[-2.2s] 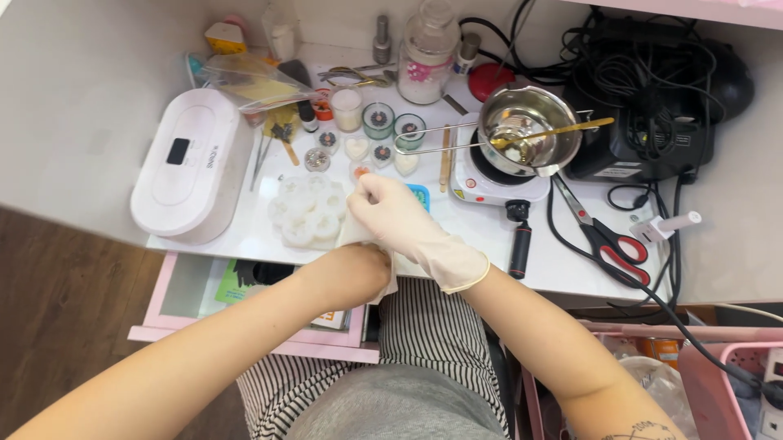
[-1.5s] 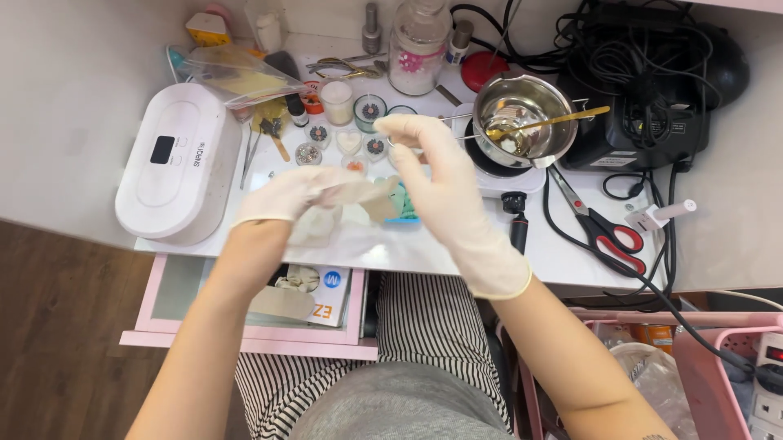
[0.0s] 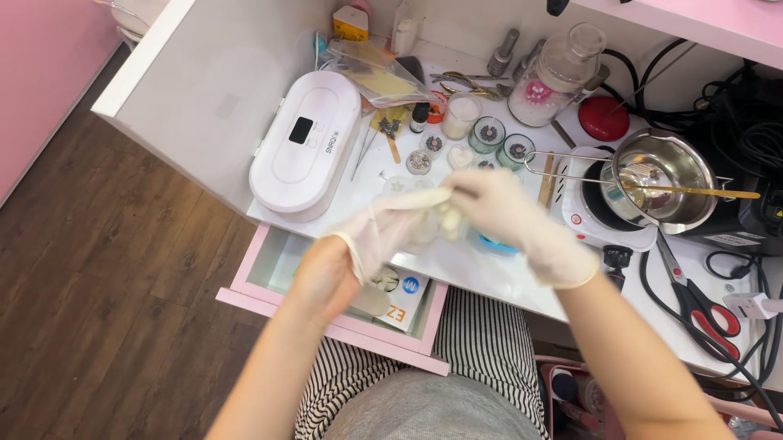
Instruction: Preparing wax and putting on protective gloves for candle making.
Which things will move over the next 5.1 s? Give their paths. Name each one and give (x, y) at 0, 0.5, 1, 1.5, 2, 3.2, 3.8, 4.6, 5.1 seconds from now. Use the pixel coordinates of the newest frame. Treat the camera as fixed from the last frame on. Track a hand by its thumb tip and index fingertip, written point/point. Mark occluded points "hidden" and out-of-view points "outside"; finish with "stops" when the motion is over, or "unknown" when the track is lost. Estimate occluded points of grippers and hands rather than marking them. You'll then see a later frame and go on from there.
black handheld torch lighter: (615, 271) (615, 271) (615, 271) (615, 271) (615, 271) (596, 294) (591, 292) (591, 296) (593, 290)
left hand: (366, 211)/(408, 195) (326, 185)/(372, 177) (396, 296)/(410, 300) (445, 298)/(411, 303) (429, 292)/(412, 282) (432, 249)/(422, 237) (425, 248)/(414, 238) stops
right hand: (445, 208)/(438, 185) (468, 189)/(460, 204) (444, 256)/(412, 243) (436, 238)/(439, 238) (427, 228)/(435, 241) (603, 266)/(613, 278) (604, 265)/(613, 280) (590, 268)/(618, 276) (586, 265)/(611, 272)

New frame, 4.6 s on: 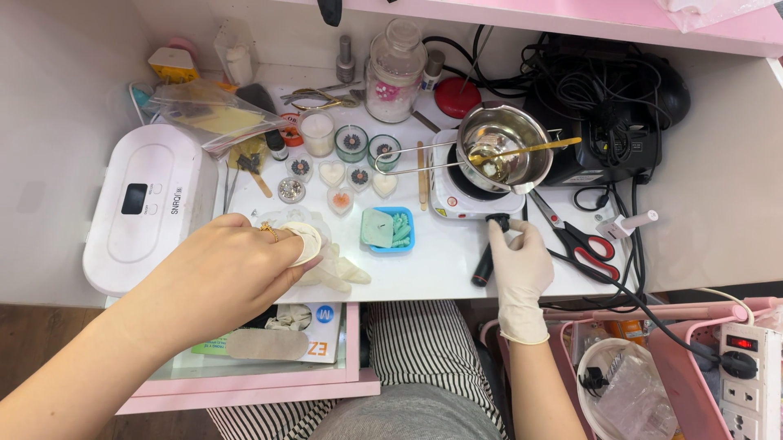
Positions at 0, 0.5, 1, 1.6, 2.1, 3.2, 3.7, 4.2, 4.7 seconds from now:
black handheld torch lighter: (488, 254) (487, 249) (445, 286) stops
left hand: (301, 268)/(287, 264) (304, 267)/(288, 261) (324, 254)/(317, 247) (311, 297)/(308, 284) (286, 304)/(283, 303) (262, 260)/(259, 250) (291, 276)/(274, 277) (257, 219)/(277, 217) (228, 209)/(235, 223)
right hand: (486, 228)/(511, 227) (482, 226)/(504, 225) (343, 161)/(349, 195) (291, 153)/(310, 179) (264, 165)/(268, 192) (256, 156)/(246, 165) (249, 224)/(278, 211) (242, 190)/(268, 181) (277, 205)/(284, 205)

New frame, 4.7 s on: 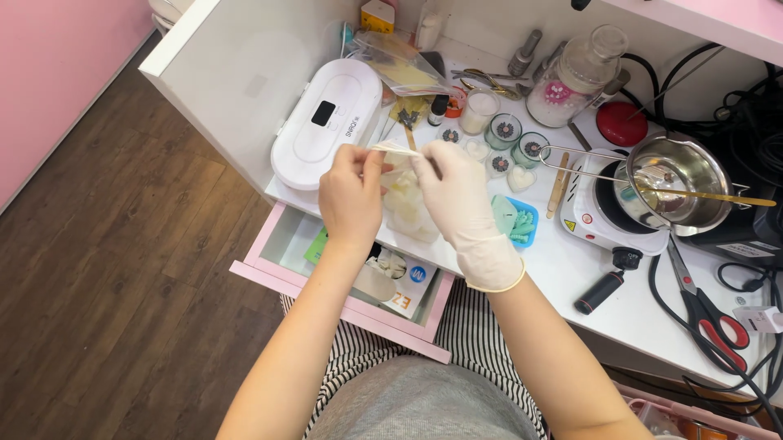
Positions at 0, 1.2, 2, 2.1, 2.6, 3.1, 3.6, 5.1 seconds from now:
left hand: (382, 150)/(380, 165) (419, 207)/(416, 206) (408, 172)/(421, 161) (402, 164)/(414, 155) (378, 148)/(378, 157) (397, 156)/(382, 147) (424, 133)/(418, 118) (437, 179)/(442, 168)
right hand: (417, 163)/(423, 165) (406, 176)/(415, 173) (355, 190)/(363, 185) (347, 220)/(345, 217) (386, 214)/(392, 208) (421, 190)/(435, 178) (395, 176)/(376, 192) (477, 172)/(478, 170)

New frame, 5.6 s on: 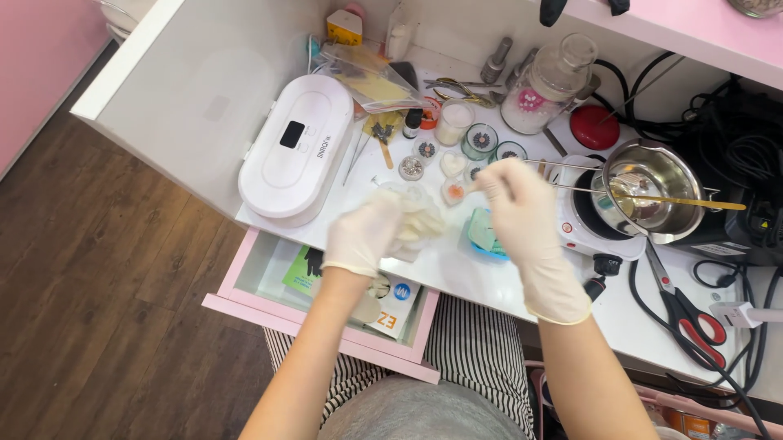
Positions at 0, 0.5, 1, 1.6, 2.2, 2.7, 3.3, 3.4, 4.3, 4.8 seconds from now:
left hand: (425, 231)/(434, 222) (431, 237)/(446, 202) (428, 209)/(434, 204) (400, 165)/(423, 169) (347, 181)/(365, 182) (424, 229)/(432, 243) (401, 215)/(412, 225) (385, 213)/(415, 223) (432, 240)/(457, 209) (402, 242)/(425, 221)
right hand: (478, 180)/(480, 182) (465, 192)/(465, 191) (481, 196)/(484, 195) (393, 261)/(401, 254) (361, 314)/(363, 310) (455, 196)/(447, 208) (461, 179)/(448, 184) (462, 183)/(443, 182) (476, 169)/(468, 171) (472, 222)/(473, 236)

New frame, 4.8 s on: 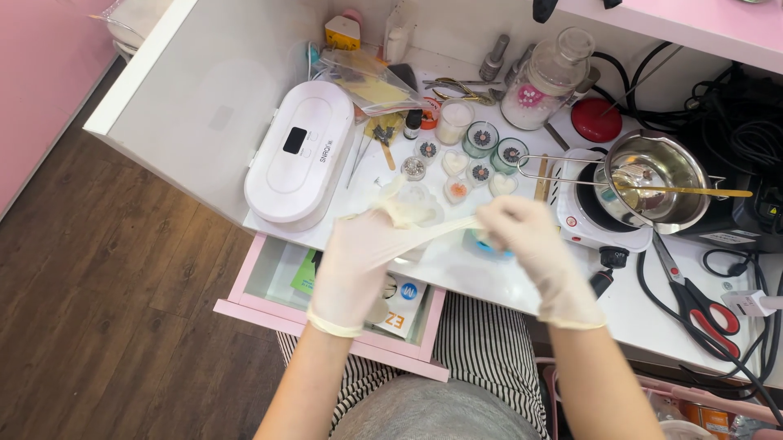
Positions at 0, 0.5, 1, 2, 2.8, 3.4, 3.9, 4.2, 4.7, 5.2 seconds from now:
left hand: (406, 239)/(427, 218) (404, 247)/(423, 228) (408, 235)/(424, 208) (417, 213)/(420, 203) (463, 222)/(477, 215) (491, 292)/(491, 269) (481, 268)/(476, 265) (464, 215)/(480, 203) (427, 200)/(429, 179) (505, 212)/(450, 187)
right hand: (475, 218)/(476, 232) (521, 217)/(526, 233) (443, 267)/(448, 268) (411, 273)/(431, 283) (493, 207)/(495, 208) (460, 281)/(465, 269) (469, 278)/(482, 272) (467, 260)/(476, 262) (523, 202)/(513, 226) (493, 220)/(489, 228)

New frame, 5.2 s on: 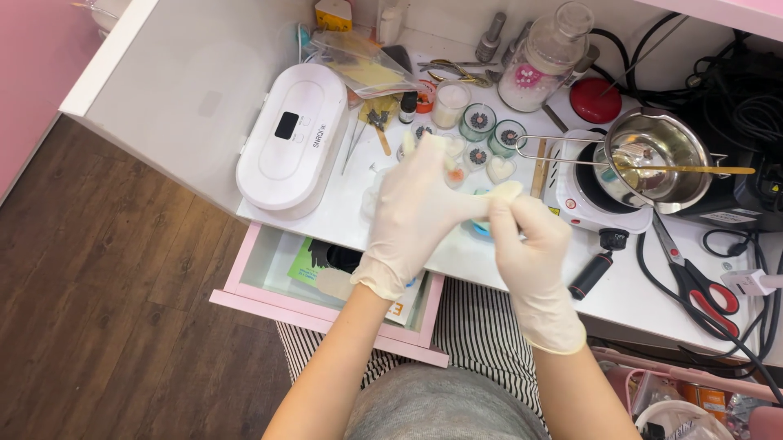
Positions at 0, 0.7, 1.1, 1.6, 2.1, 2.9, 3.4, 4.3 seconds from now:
left hand: (501, 197)/(444, 173) (466, 185)/(448, 153) (405, 168)/(409, 149) (414, 165)/(403, 140) (416, 156)/(408, 140) (350, 156)/(386, 141) (397, 127)/(390, 130) (443, 192)/(409, 179)
right hand: (488, 206)/(484, 214) (428, 262)/(430, 275) (414, 284)/(421, 299) (397, 298)/(406, 267) (435, 241)/(435, 242) (407, 284)/(419, 296) (353, 292)/(361, 294) (491, 184)/(488, 200)

